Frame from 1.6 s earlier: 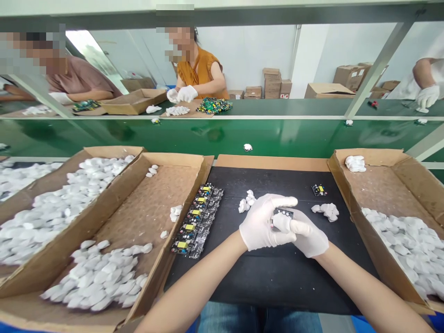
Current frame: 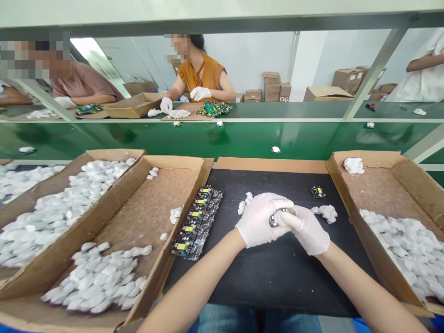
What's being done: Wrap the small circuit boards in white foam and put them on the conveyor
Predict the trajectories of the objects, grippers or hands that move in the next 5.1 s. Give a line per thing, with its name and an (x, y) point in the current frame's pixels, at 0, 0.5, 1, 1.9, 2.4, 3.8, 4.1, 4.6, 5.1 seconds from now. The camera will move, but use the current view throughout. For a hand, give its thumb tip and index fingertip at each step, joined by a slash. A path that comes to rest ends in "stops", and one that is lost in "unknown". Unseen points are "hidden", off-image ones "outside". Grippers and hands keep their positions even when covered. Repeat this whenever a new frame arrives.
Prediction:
left hand: (291, 225)/(295, 210) (290, 224)/(293, 211) (290, 226)/(290, 202) (291, 225)/(293, 217) (289, 225)/(292, 218) (285, 219)/(289, 210) (289, 226)/(292, 209) (282, 222)/(289, 208) (286, 224)/(291, 209)

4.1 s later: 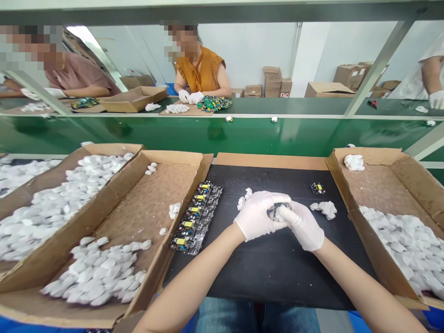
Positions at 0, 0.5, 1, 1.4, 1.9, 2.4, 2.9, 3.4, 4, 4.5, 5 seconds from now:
small circuit board with white foam: (280, 212) (284, 208) (285, 208) (278, 205) (244, 203) (254, 188) (266, 170) (280, 150) stops
left hand: (289, 221)/(292, 205) (282, 217)/(289, 204) (286, 220)/(292, 204) (285, 212)/(287, 196) (279, 205)/(282, 184) (257, 190)/(257, 191) (258, 200)/(263, 192) (259, 195)/(268, 192) (257, 196)/(262, 196) (260, 199)/(268, 192) (256, 198)/(265, 191)
right hand: (277, 207)/(275, 214) (276, 210)/(275, 216) (274, 211)/(277, 218) (279, 206)/(272, 206) (273, 195)/(272, 203) (271, 147)/(273, 147) (283, 151)/(288, 153) (320, 214)/(317, 210) (311, 190)/(312, 189) (306, 202)/(303, 204) (280, 211)/(275, 208)

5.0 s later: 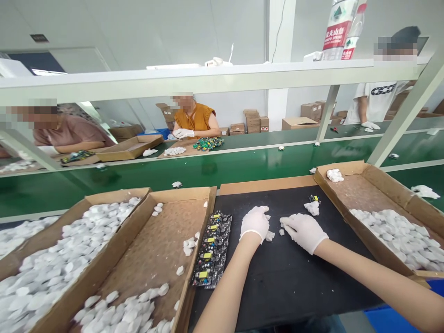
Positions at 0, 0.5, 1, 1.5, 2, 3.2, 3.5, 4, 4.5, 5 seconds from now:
small black and yellow circuit board: (314, 199) (314, 199) (314, 199) (314, 199) (308, 188) (273, 196) (277, 199) (280, 201) (281, 205) (282, 206)
white foam piece: (282, 224) (281, 219) hidden hidden hidden (285, 193) (285, 198) hidden hidden hidden
left hand: (263, 217)/(269, 210) (251, 215)/(250, 206) (234, 219)/(231, 215) (304, 193)/(302, 190) (318, 183)/(312, 188) (275, 195)/(270, 191) (285, 202)/(274, 203) (286, 205)/(277, 190) (285, 208)/(280, 194) (286, 210)/(281, 196)
right hand: (286, 225)/(281, 224) (283, 223)/(281, 222) (283, 212)/(282, 215) (278, 212)/(278, 213) (280, 210)/(281, 208) (290, 194)/(284, 193) (288, 198)/(286, 202) (288, 198)/(288, 198) (286, 201)/(290, 202) (296, 201)/(282, 201)

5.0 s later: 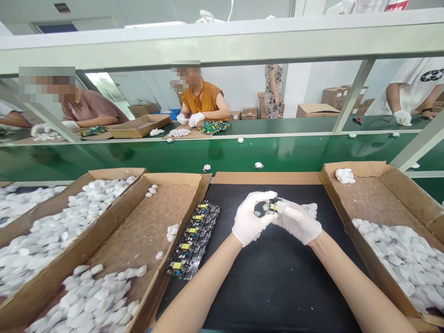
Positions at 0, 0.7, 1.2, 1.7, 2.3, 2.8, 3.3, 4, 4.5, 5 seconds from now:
left hand: (275, 213)/(272, 196) (279, 216)/(278, 201) (282, 220)/(281, 202) (282, 222)/(282, 205) (280, 220)/(280, 199) (276, 216)/(275, 199) (278, 220)/(278, 200) (279, 217)/(277, 203) (287, 231)/(279, 204) (282, 219)/(278, 205)
right hand: (283, 206)/(269, 202) (282, 204)/(285, 214) (277, 209)/(281, 215) (279, 206)/(277, 217) (273, 210)/(271, 213) (278, 217)/(275, 218) (271, 210)/(271, 213) (270, 215)/(271, 216) (280, 211)/(266, 223) unknown

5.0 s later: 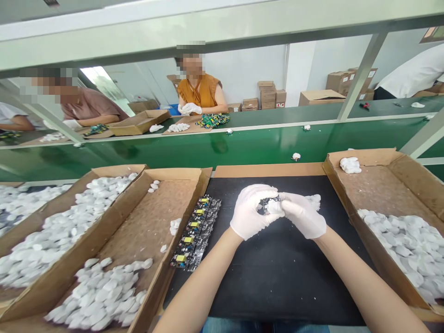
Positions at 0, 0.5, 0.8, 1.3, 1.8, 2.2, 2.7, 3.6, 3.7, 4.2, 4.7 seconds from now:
left hand: (285, 212)/(279, 197) (279, 207)/(280, 198) (280, 212)/(280, 199) (281, 213)/(280, 198) (281, 212)/(277, 198) (283, 219)/(279, 199) (278, 212)/(280, 198) (288, 216)/(282, 200) (291, 220)/(283, 198) (285, 211)/(280, 194) (279, 204)/(276, 190)

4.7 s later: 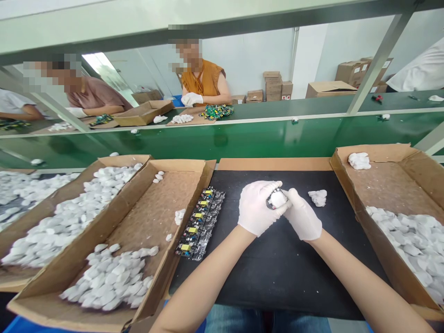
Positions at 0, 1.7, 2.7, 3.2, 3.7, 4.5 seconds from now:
small black and yellow circuit board: (277, 199) (279, 199) (276, 198) (276, 198) (275, 203) (270, 207)
white foam piece: (277, 199) (281, 199) (277, 198) (277, 198) (275, 203) (270, 207)
left hand: (285, 198)/(282, 184) (280, 198)/(280, 184) (297, 206)/(288, 190) (296, 205)/(288, 193) (275, 187)/(290, 196) (264, 186)/(285, 200)
right hand: (283, 189)/(267, 196) (281, 190)/(276, 201) (284, 188)/(273, 191) (286, 188)/(274, 196) (281, 195)/(277, 208) unknown

